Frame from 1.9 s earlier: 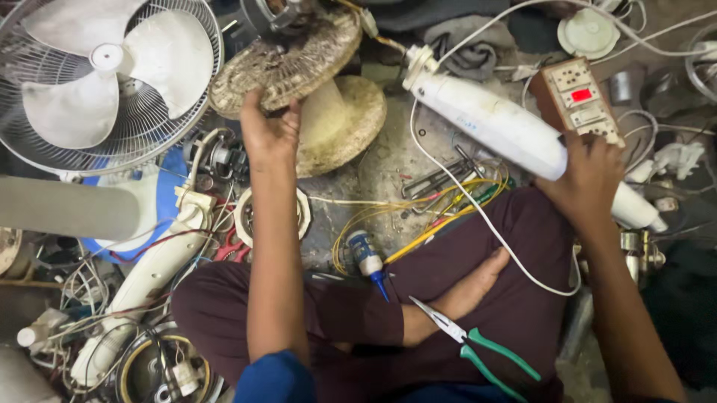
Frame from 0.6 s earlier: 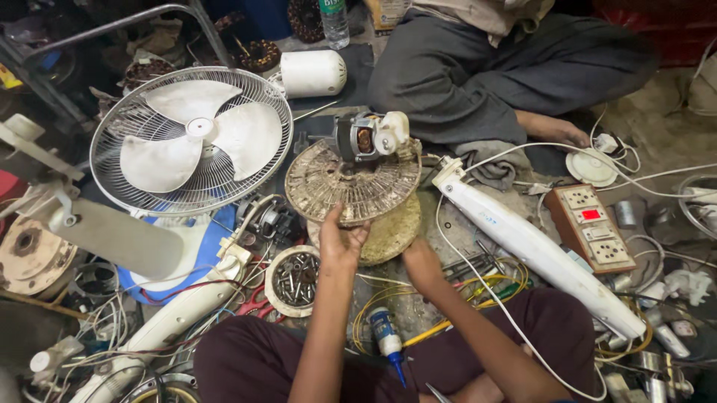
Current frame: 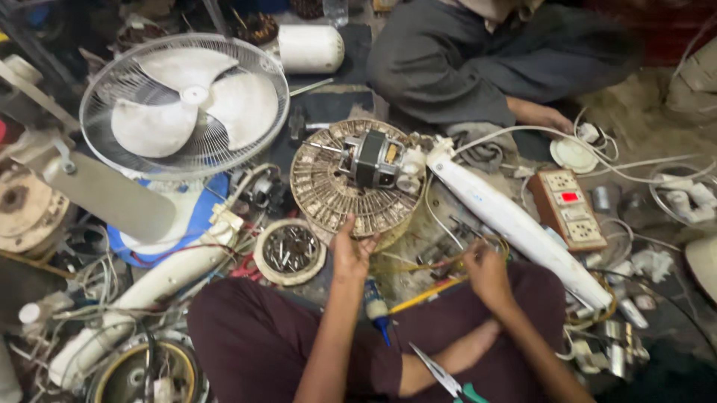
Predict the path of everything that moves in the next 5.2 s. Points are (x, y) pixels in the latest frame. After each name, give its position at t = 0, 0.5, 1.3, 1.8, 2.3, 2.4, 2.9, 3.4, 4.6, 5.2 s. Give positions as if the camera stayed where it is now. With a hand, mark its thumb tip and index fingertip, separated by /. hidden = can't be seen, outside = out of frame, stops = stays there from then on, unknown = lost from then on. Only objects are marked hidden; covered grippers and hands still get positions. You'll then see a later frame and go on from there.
dirty beige plastic spool: (357, 185) (374, 205) stops
fan motor with gearbox: (372, 159) (390, 188) (393, 186) (396, 181) stops
long thin metal bolt: hidden (453, 214) (452, 164) (402, 254) (412, 237) (407, 240) (407, 238) (409, 239) (419, 193) (408, 193)
left hand: (353, 218)/(354, 216) (372, 263)/(377, 279) (339, 207)/(344, 198) (393, 246)/(402, 245) (374, 209)/(375, 205) (375, 204)/(375, 199) (374, 203)/(376, 197) (376, 201)/(377, 196) (384, 207)/(380, 197) (375, 203)/(377, 192)
right hand: (468, 250)/(468, 254) (469, 214)/(464, 212) (458, 163)/(453, 160) (404, 257)/(407, 249) (415, 245)/(415, 234) (412, 248)/(412, 237) (412, 246)/(410, 236) (413, 247)/(412, 237) (433, 194)/(430, 189) (422, 193)/(421, 190)

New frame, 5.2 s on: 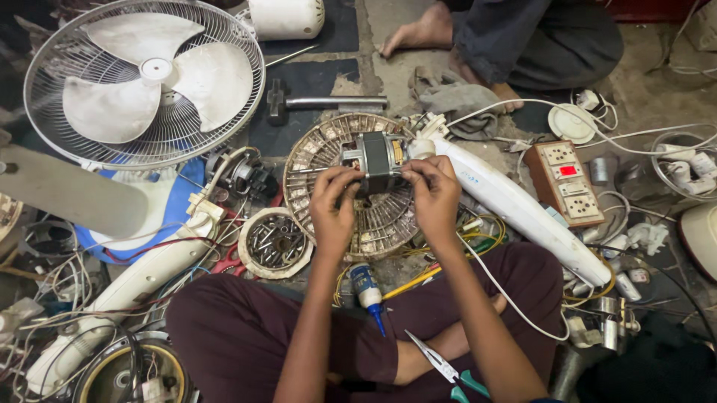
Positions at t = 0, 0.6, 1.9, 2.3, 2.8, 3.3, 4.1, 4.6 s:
left hand: (357, 186)/(359, 174) (356, 186)/(357, 175) (353, 185)/(357, 177) (354, 187)/(357, 178) (372, 118)/(374, 116) (369, 138)/(375, 131) (342, 318)/(340, 308) (346, 337)/(342, 329)
right hand: (407, 174)/(406, 170) (405, 172)/(404, 167) (417, 178)/(430, 169) (411, 188)/(410, 177) (429, 174)/(438, 148) (480, 223)/(482, 222) (470, 231)/(470, 227) (500, 211)/(506, 198)

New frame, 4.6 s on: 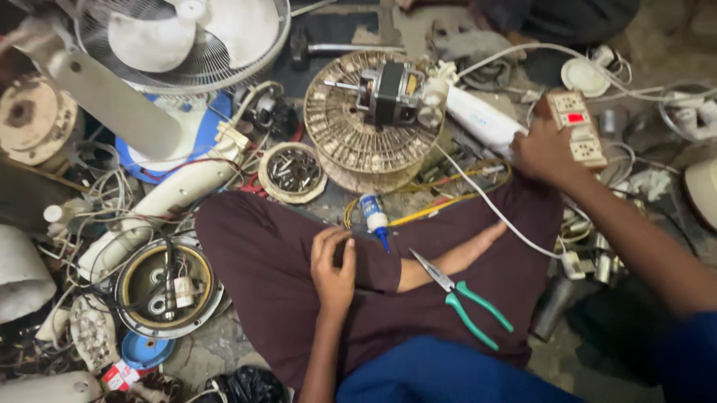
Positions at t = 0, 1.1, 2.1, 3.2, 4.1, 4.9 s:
fan motor with gearbox: (390, 93) (386, 85) (381, 84) (386, 77) (386, 80) (389, 82)
yellow-handled screwdriver: hidden (438, 120) (442, 114) (449, 99) (450, 100) (457, 103)
left hand: (349, 241)/(346, 234) (409, 105)/(350, 71) (402, 99)/(346, 70) (396, 97)/(365, 84) stops
right hand: (511, 148)/(519, 137) (457, 129)/(449, 119) (449, 117)/(444, 106) (465, 94)/(473, 92) (458, 100)/(467, 87) (453, 112)/(465, 88)

